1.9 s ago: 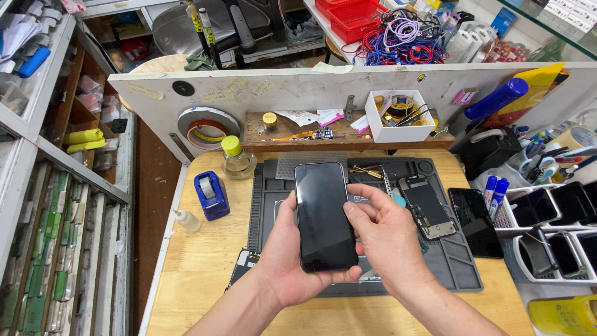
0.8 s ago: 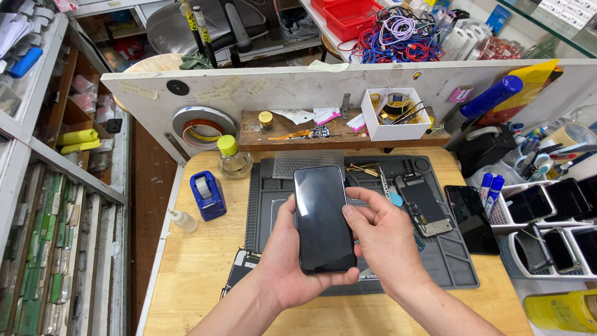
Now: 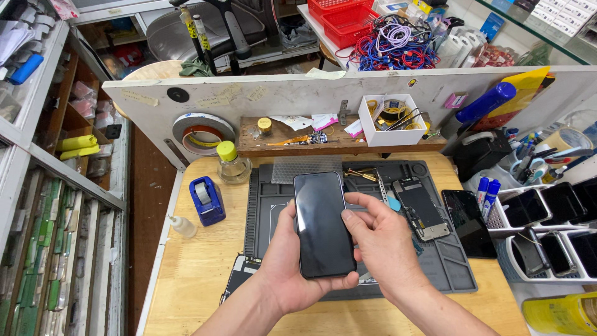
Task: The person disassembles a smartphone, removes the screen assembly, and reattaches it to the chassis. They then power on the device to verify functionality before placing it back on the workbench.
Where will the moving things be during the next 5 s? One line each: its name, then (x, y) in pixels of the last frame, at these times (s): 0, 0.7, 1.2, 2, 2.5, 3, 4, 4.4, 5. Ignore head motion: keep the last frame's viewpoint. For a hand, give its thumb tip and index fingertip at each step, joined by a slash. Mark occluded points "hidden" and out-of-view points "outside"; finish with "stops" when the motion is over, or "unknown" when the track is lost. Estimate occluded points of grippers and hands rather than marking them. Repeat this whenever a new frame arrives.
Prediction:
black-screened iPhone: (324, 225) (324, 226) (324, 224) (324, 223) (327, 216) (331, 216) (336, 207) (337, 220) (316, 226)
left hand: (294, 199)/(347, 216) (293, 202)/(345, 218) (297, 199)/(346, 220) (296, 197)/(344, 218) (294, 190)/(351, 211) (303, 187)/(356, 210) (311, 181)/(339, 202) (325, 216)/(336, 218) (322, 233)/(322, 221)
right hand: (344, 215)/(341, 200) (343, 216)/(341, 201) (345, 215)/(342, 201) (345, 216)/(341, 202) (349, 209)/(345, 192) (353, 207)/(348, 190) (362, 205)/(343, 192) (367, 194)/(348, 203) (335, 217)/(323, 210)

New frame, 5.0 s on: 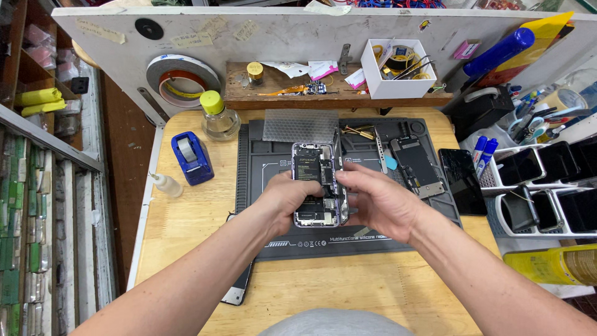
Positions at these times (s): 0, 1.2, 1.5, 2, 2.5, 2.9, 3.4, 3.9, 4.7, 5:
black-screened iPhone: (316, 185) (319, 206) (314, 205) (313, 202) stops
left hand: (322, 192)/(321, 180) (288, 183)/(278, 158) (296, 181)/(302, 171) (299, 177)/(307, 173) (300, 175)/(307, 170) (300, 175)/(308, 172) (302, 176)/(308, 173) (305, 178)/(310, 173) (291, 218)/(300, 168) (283, 187)/(275, 180)
right hand: (341, 175)/(325, 168) (329, 187)/(324, 180) (367, 188)/(376, 194) (331, 217)/(329, 198) (326, 220)/(328, 205) (324, 218)/(325, 199) (327, 214)/(329, 203) (324, 216)/(325, 198) (316, 229)/(321, 174) (318, 227)/(319, 175)

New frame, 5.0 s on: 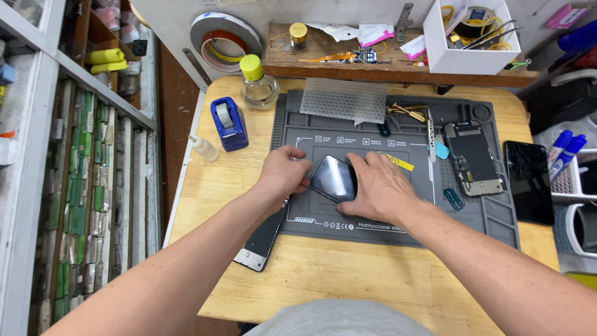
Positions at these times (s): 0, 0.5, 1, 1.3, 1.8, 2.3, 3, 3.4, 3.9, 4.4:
black-screened iPhone: (341, 181) (355, 159) (354, 160) stops
left hand: (312, 165)/(306, 156) (323, 138)/(335, 141) (320, 139)/(333, 144) (319, 141)/(329, 142) (323, 142)/(333, 143) stops
right hand: (343, 212)/(353, 157) (344, 180)/(372, 133) (340, 180)/(368, 138) (335, 179)/(364, 134) stops

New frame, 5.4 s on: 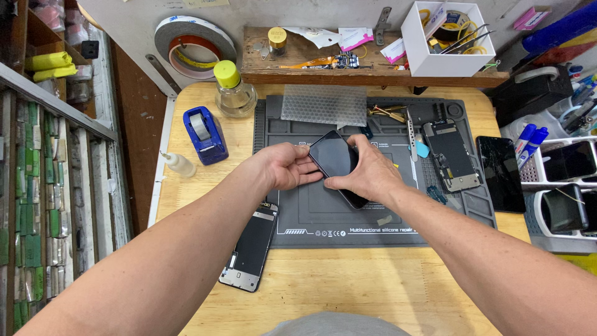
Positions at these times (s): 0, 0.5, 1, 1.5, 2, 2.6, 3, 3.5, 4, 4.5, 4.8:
detached phone screen assembly: (251, 246) (251, 246) (251, 246) (251, 246) (251, 246) (247, 248) (246, 224) (222, 133) (261, 167) (275, 161) (273, 159)
left hand: (305, 145)/(316, 150) (306, 139)/(322, 143) (321, 142)/(347, 150) (325, 144)/(348, 152) (299, 148)/(305, 150) (280, 213)/(243, 189) (278, 195)/(243, 169) (210, 79)/(280, 95) (279, 124)/(273, 133) (277, 137)/(249, 128) (232, 193)/(227, 180)
right hand: (329, 189)/(351, 143) (325, 178)/(357, 137) (362, 148)/(363, 137) (335, 187)/(371, 135) (336, 200)/(356, 139) (338, 200)/(361, 148) (337, 201)/(359, 147) (335, 199)/(358, 149) (336, 202)/(356, 151) (341, 200)/(359, 149) (340, 201)/(357, 145)

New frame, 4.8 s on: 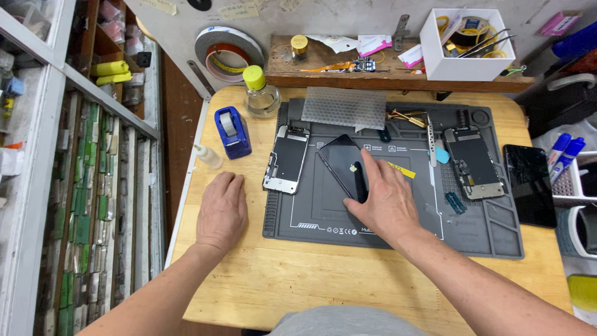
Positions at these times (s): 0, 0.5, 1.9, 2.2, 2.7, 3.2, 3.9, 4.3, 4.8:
left hand: (244, 189)/(241, 177) (258, 194)/(244, 173) stops
right hand: (347, 204)/(368, 149) (352, 201)/(367, 146) (387, 164)/(376, 154) (386, 165)/(379, 155) (382, 165)/(376, 156) (393, 156)/(378, 159) (389, 163)/(375, 158) (387, 162)/(376, 156) (383, 166)/(376, 157)

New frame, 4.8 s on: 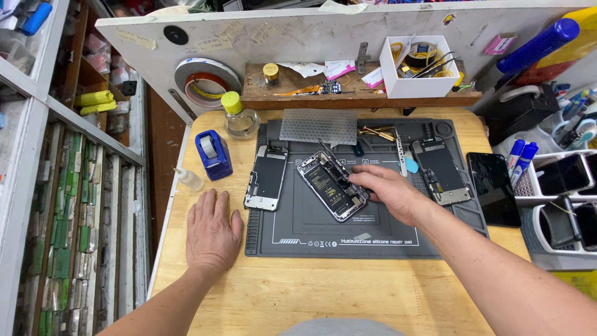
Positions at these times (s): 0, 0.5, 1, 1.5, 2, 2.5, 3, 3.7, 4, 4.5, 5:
black-screened iPhone: (333, 186) (330, 185) (327, 180) (319, 180) (328, 190) (334, 193) stops
left hand: (237, 213)/(223, 192) (231, 204)/(220, 184) (296, 171)/(305, 184) (292, 171)/(303, 186) (304, 209)/(319, 156) (301, 201)/(316, 160) (302, 197)/(317, 170) (300, 195)/(315, 172) (299, 193)/(316, 170) (300, 201)/(317, 171) (299, 199)/(316, 172)
right hand: (354, 177)/(350, 169) (347, 182)/(352, 169) (328, 203)/(348, 167) (318, 208)/(332, 160) (337, 215)/(339, 165) (351, 226)/(361, 180) (357, 225)/(362, 180) stops

